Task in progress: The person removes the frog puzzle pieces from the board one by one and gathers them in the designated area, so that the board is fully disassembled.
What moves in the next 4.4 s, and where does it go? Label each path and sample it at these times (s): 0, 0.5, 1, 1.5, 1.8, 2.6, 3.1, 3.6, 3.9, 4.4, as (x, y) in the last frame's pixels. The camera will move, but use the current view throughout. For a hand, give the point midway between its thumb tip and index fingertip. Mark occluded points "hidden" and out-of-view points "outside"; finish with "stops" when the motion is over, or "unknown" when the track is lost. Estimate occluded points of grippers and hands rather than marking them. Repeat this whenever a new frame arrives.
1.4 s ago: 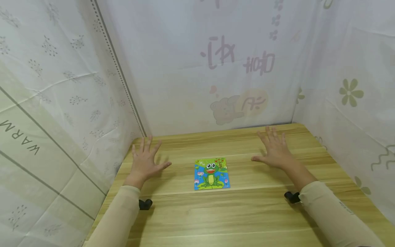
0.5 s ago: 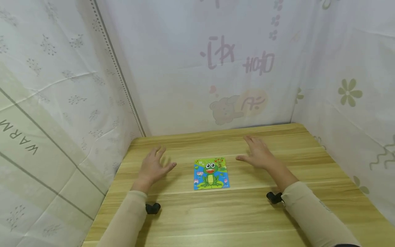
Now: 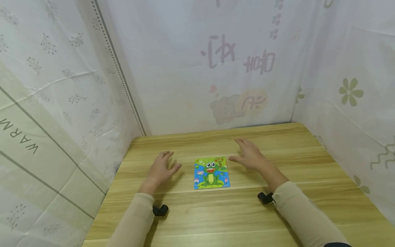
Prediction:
left hand: (172, 159) (182, 164) (187, 166) (191, 168) stops
right hand: (229, 149) (218, 155) (210, 159) (204, 163) (202, 165) (200, 166) (199, 167) (199, 167) (200, 165) (200, 163)

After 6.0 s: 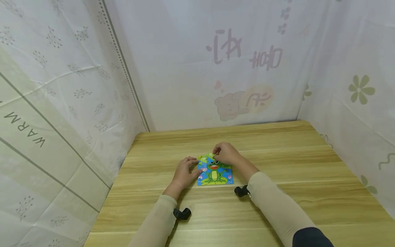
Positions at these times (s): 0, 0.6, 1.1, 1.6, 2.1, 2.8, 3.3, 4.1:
green and blue corner puzzle piece: (210, 158) (220, 156) (227, 155) (234, 156) (238, 157) (239, 158) stops
right hand: (210, 157) (220, 154) (227, 154) (233, 154) (237, 155) stops

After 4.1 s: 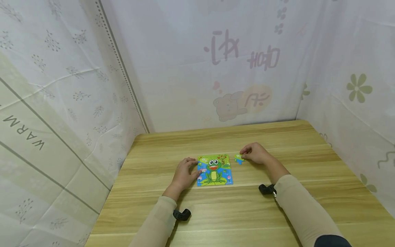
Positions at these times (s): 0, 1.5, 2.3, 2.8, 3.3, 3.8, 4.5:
right hand: (238, 156) (225, 155) (213, 159) (210, 161) stops

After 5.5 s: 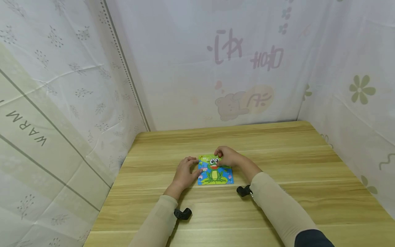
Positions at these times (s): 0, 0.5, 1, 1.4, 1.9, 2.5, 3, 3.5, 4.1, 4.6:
frog eyes puzzle piece: (214, 160) (214, 160) (214, 160) (214, 160) (214, 160) (214, 160) (215, 159) (220, 157) (230, 152) (237, 152)
right hand: (211, 162) (213, 160) (213, 159) (214, 159) (214, 159) (214, 159) (215, 158) (220, 156) (230, 152) (238, 151)

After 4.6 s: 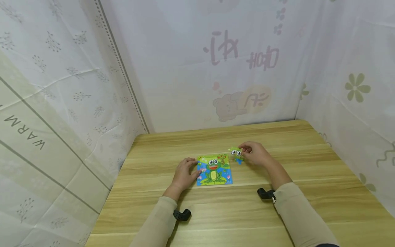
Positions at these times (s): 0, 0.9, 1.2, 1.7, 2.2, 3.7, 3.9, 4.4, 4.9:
frog eyes puzzle piece: (236, 152) (249, 154) (252, 156) (253, 157) (254, 158) (254, 159) (257, 157) stops
right hand: (237, 152) (251, 154) (254, 155) (254, 157) (255, 157) (254, 156) (253, 155) (241, 154) (230, 156)

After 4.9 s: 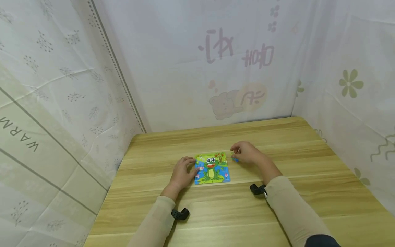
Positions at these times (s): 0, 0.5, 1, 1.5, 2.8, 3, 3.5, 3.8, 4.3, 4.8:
green corner puzzle piece with reeds: (220, 158) (220, 158) (220, 158) (221, 158) (219, 159) (219, 159) (219, 159) (220, 159) (222, 158) (230, 156)
left hand: (193, 166) (197, 165) (204, 167) (211, 169) stops
right hand: (228, 154) (220, 155) (217, 159) (217, 161) (217, 160) (218, 161) (218, 161) (219, 161) (220, 159) (228, 157)

